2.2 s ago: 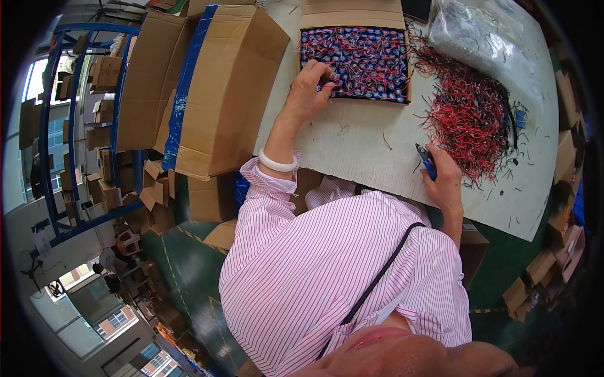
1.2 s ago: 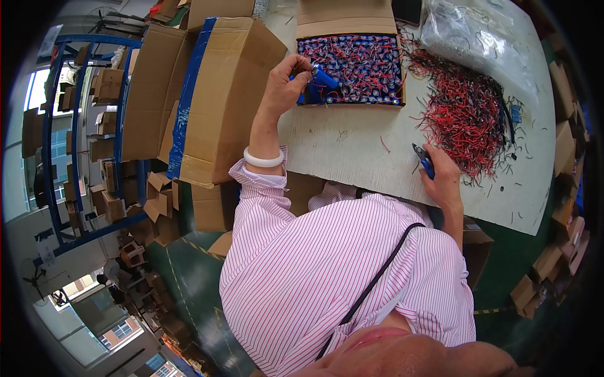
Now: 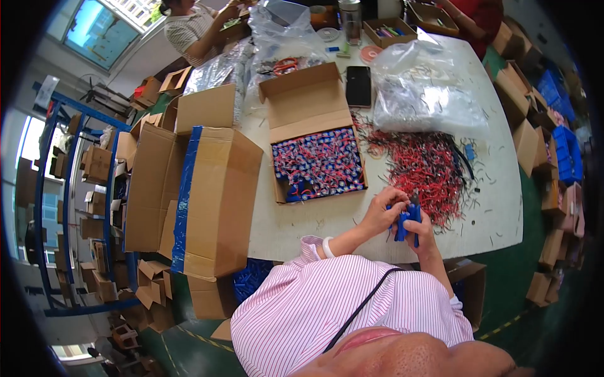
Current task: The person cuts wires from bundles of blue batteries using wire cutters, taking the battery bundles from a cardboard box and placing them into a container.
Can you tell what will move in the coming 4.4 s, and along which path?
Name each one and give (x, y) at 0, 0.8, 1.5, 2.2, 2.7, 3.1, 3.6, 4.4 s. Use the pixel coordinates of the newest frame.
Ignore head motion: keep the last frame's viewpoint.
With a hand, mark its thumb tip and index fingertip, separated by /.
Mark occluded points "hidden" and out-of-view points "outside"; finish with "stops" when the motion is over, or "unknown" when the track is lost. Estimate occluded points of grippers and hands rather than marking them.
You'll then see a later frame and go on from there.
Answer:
blue-handled wire cutters: (416, 211) (407, 209) (416, 201) (425, 203) (429, 209) stops
bundle of blue batteries: (405, 221) (394, 220) (401, 211) (397, 206) (398, 211) (400, 217) (400, 222) (396, 214)
left hand: (402, 204)/(405, 201) (393, 199)/(390, 179) (398, 202)/(409, 199) (404, 210)/(407, 204) (400, 213)/(405, 209) (409, 228)/(407, 211) (407, 235)/(408, 220) (407, 222)/(406, 210)
right hand: (406, 224)/(402, 207) (402, 221)/(395, 200) (406, 206)/(411, 186) (412, 208)/(418, 186) (414, 213)/(421, 190) (417, 214)/(423, 190) (416, 221)/(417, 197) (414, 213)/(421, 192)

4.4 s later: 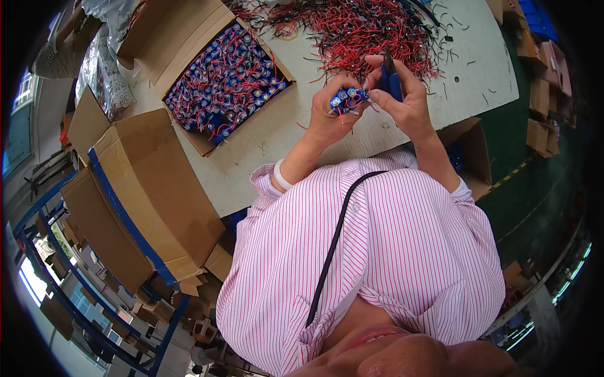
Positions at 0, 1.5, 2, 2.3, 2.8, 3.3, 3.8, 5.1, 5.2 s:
blue-handled wire cutters: (391, 79) (387, 105) (390, 95) (384, 95) (387, 99) (384, 97) (365, 85) (371, 81) (366, 78)
bundle of blue batteries: (347, 100) (337, 96) (333, 91) (335, 94) (339, 95) (339, 89) (333, 91) (330, 87) (328, 87)
left hand: (368, 105)/(359, 90) (360, 101)/(349, 85) (358, 100)/(346, 84) (361, 103)/(346, 87) (360, 107)/(352, 90) (357, 98)/(348, 86) (346, 100)/(350, 71) (349, 88)/(342, 76) (347, 86)/(338, 75)
right hand: (372, 92)/(371, 61) (381, 122)/(366, 101) (398, 102)/(380, 71) (394, 102)/(372, 74) (398, 103)/(377, 77) (387, 104)/(372, 85) (355, 93)/(348, 60) (360, 86)/(361, 54) (361, 80)/(360, 51)

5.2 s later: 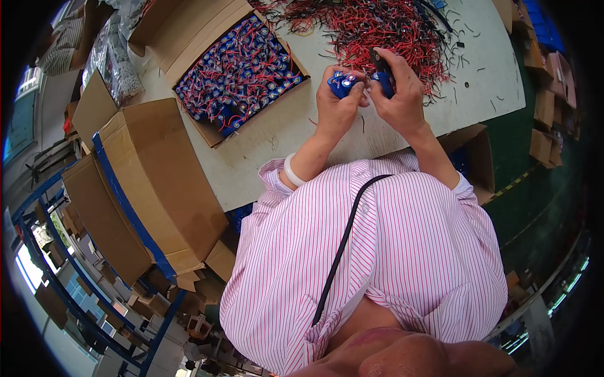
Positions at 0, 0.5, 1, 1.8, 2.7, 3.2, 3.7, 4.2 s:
blue-handled wire cutters: (382, 77) (391, 81) (392, 81) (396, 71) (400, 96) (401, 109) (405, 97) (401, 96)
bundle of blue batteries: (343, 84) (343, 86) (350, 87) (355, 87) (349, 89) (350, 95) (344, 89) (344, 89)
left hand: (362, 84)/(354, 73) (365, 89)/(352, 75) (370, 97)/(364, 78) (372, 95)/(366, 83) (367, 98)/(364, 85) (369, 111)/(366, 92) (367, 104)/(361, 83) (368, 100)/(359, 81)
right hand: (377, 79)/(378, 50) (371, 84)/(379, 53) (379, 83)/(379, 55) (387, 68)/(385, 46) (404, 98)/(389, 77) (405, 136)/(380, 116) (413, 101)/(403, 73) (408, 100)/(392, 72)

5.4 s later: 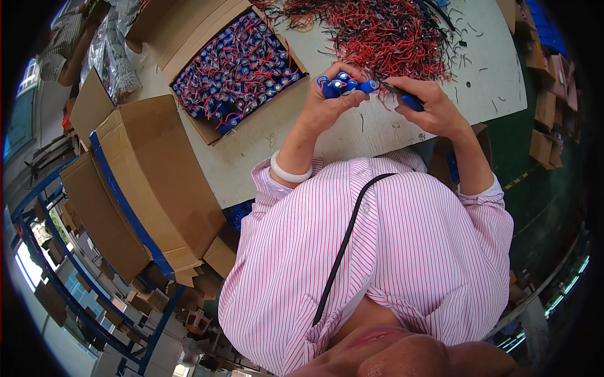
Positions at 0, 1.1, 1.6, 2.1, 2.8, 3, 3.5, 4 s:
blue-handled wire cutters: (405, 97) (393, 90) (404, 81) (408, 68) (396, 75) (400, 70) (395, 89) (398, 94)
right hand: (402, 102)/(387, 80) (398, 94)/(387, 70) (398, 87)/(391, 62) (391, 63)/(392, 38) (380, 73)/(380, 47) (385, 72)/(386, 45) (401, 93)/(389, 66) (398, 101)/(383, 77)

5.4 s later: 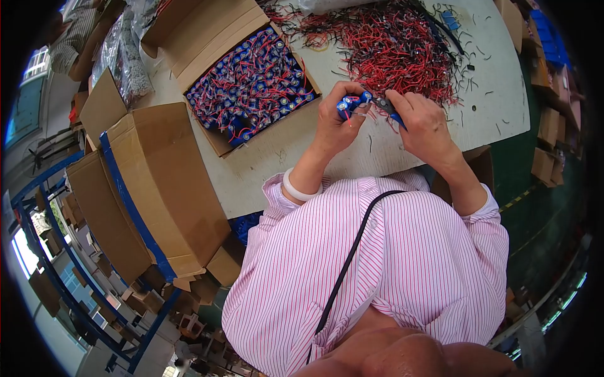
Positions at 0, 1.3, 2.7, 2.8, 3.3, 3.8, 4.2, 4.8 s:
blue-handled wire cutters: (391, 111) (421, 86) (404, 115) (404, 116) (411, 122) (412, 115) (410, 116) (406, 116)
bundle of blue batteries: (352, 105) (370, 108) (360, 109) (361, 111) (365, 117) (358, 107) (358, 105) (361, 109)
left hand: (368, 105)/(361, 93) (378, 125)/(385, 109) (379, 116)/(372, 99) (377, 116)/(371, 98) (380, 125)/(380, 108) (374, 118)/(368, 97) (373, 115)/(370, 97) (376, 120)/(373, 101)
right hand: (400, 116)/(391, 93) (401, 91)/(401, 62) (412, 121)/(399, 95) (416, 119)/(399, 94) (405, 142)/(391, 120) (416, 121)/(405, 94) (417, 122)/(402, 94) (410, 122)/(397, 95)

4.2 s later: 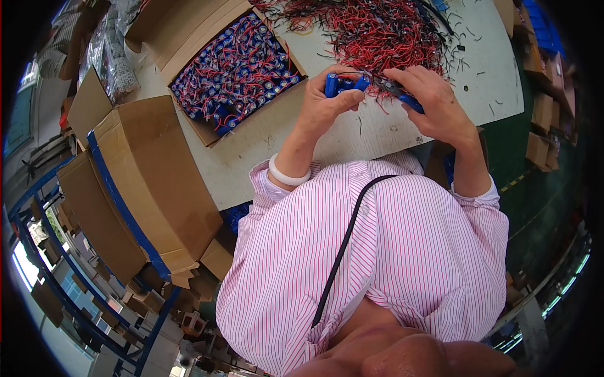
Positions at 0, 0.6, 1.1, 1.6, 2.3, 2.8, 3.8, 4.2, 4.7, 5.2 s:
blue-handled wire cutters: (400, 94) (396, 95) (396, 99) (393, 96) (386, 92) (389, 90) (395, 85) (400, 72) (405, 97) (400, 97)
bundle of blue batteries: (344, 85) (349, 88) (350, 90) (351, 89) (353, 90) (360, 95) (357, 93) (363, 97) (354, 89) (357, 92)
left hand: (361, 94)/(357, 76) (365, 99)/(360, 80) (366, 104)/(365, 83) (369, 99)/(366, 84) (369, 98)/(367, 86) (375, 106)/(372, 92) (373, 97)/(367, 87) (378, 106)/(378, 98) (371, 97)/(369, 78) (371, 98)/(371, 79)
right hand: (407, 101)/(391, 72) (400, 101)/(385, 72) (398, 106)/(381, 79) (393, 102)/(382, 83) (379, 90)/(367, 62) (377, 88)/(367, 62) (381, 87)/(381, 59) (385, 76)/(385, 49) (409, 105)/(399, 77) (413, 102)/(395, 78)

